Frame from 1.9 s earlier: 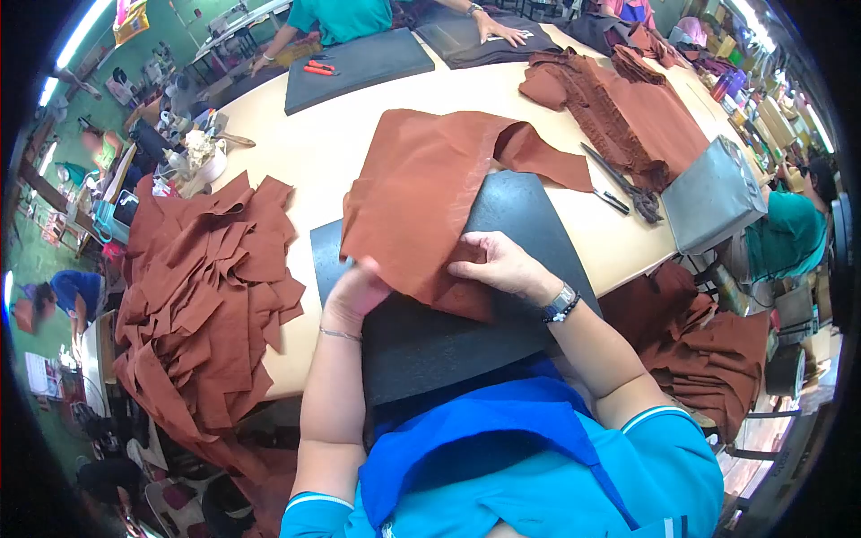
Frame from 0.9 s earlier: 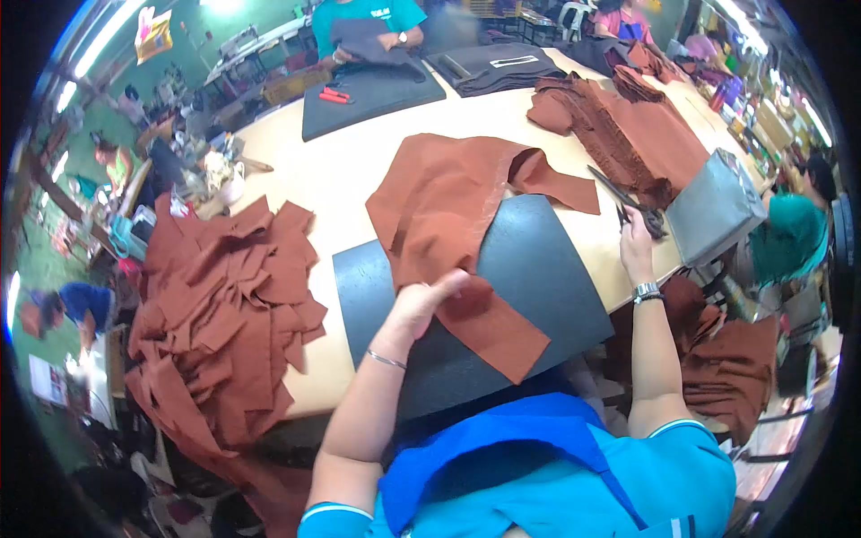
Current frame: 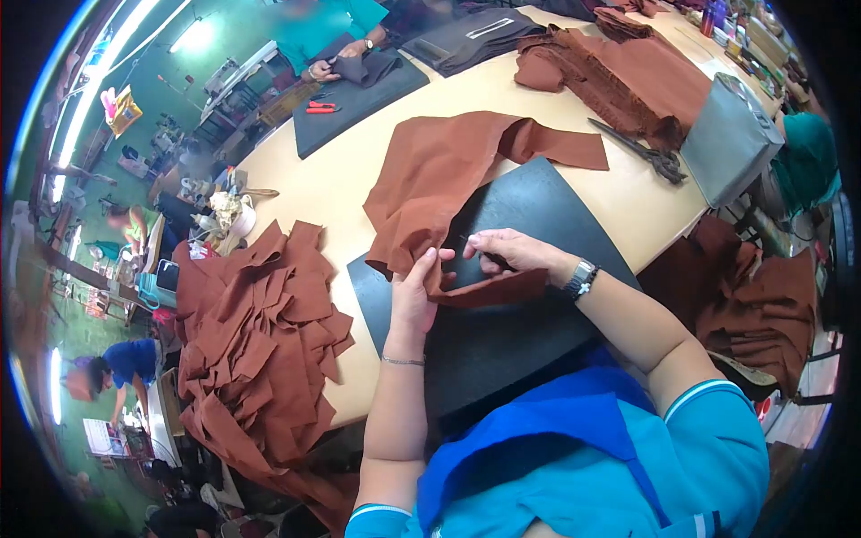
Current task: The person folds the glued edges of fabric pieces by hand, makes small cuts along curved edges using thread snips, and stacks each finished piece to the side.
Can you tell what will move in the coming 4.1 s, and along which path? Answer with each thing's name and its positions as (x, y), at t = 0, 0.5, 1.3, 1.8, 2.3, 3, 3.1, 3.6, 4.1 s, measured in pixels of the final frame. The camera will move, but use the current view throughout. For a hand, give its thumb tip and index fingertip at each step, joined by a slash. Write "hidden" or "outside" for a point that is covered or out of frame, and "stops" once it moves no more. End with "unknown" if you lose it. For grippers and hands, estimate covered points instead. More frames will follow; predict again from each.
brown U-shaped fabric piece: (428, 182) (431, 182) (429, 186) (433, 186) (425, 244) (390, 280) (387, 280) (385, 283) (384, 286)
black thread snips: (490, 256) (471, 245) (477, 253) (480, 249) (472, 270) (505, 258) (501, 254) (500, 256) (493, 255)
left hand: (428, 250)/(424, 233) (436, 255)/(434, 235) (439, 255)/(440, 238) (435, 252)/(440, 241) (392, 367)/(381, 356) (464, 261)/(461, 259) stops
right hand: (472, 237)/(469, 264) (464, 234)/(456, 259) (464, 236)/(464, 264) (467, 230)/(464, 257) (465, 288)/(471, 261) (499, 238)/(488, 261) (495, 233)/(483, 256) (495, 238)/(486, 259) (488, 234)/(478, 255)

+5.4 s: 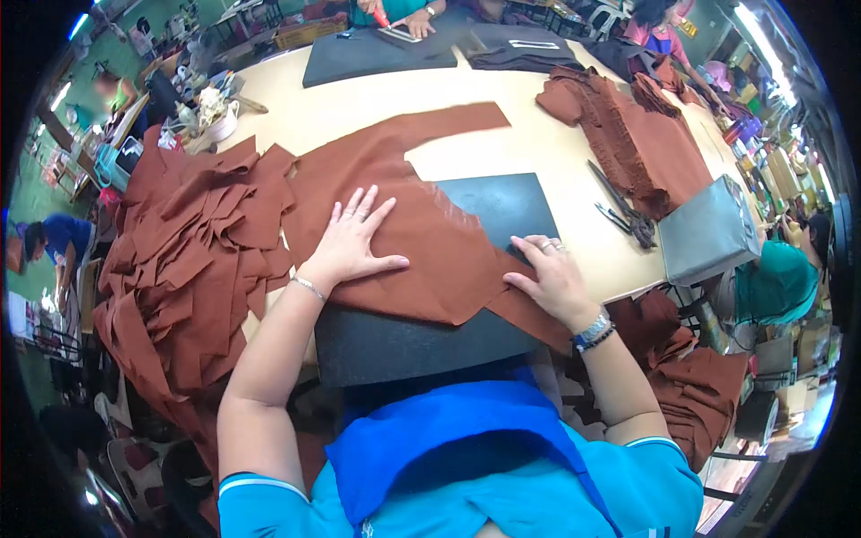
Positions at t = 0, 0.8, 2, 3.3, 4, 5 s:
brown U-shaped fabric piece: (397, 229) (407, 257) (402, 267) (397, 271) (494, 286) (470, 305)
left hand: (404, 265)/(389, 199) (493, 276)/(486, 247) (450, 237)/(460, 240) (393, 239)/(391, 213) (495, 302)/(484, 248) (435, 281)/(436, 271)
right hand: (509, 279)/(519, 238) (567, 206)/(554, 183) (509, 271)/(500, 253) (528, 285)/(529, 280) (490, 244)/(486, 223) (450, 304)/(454, 257)

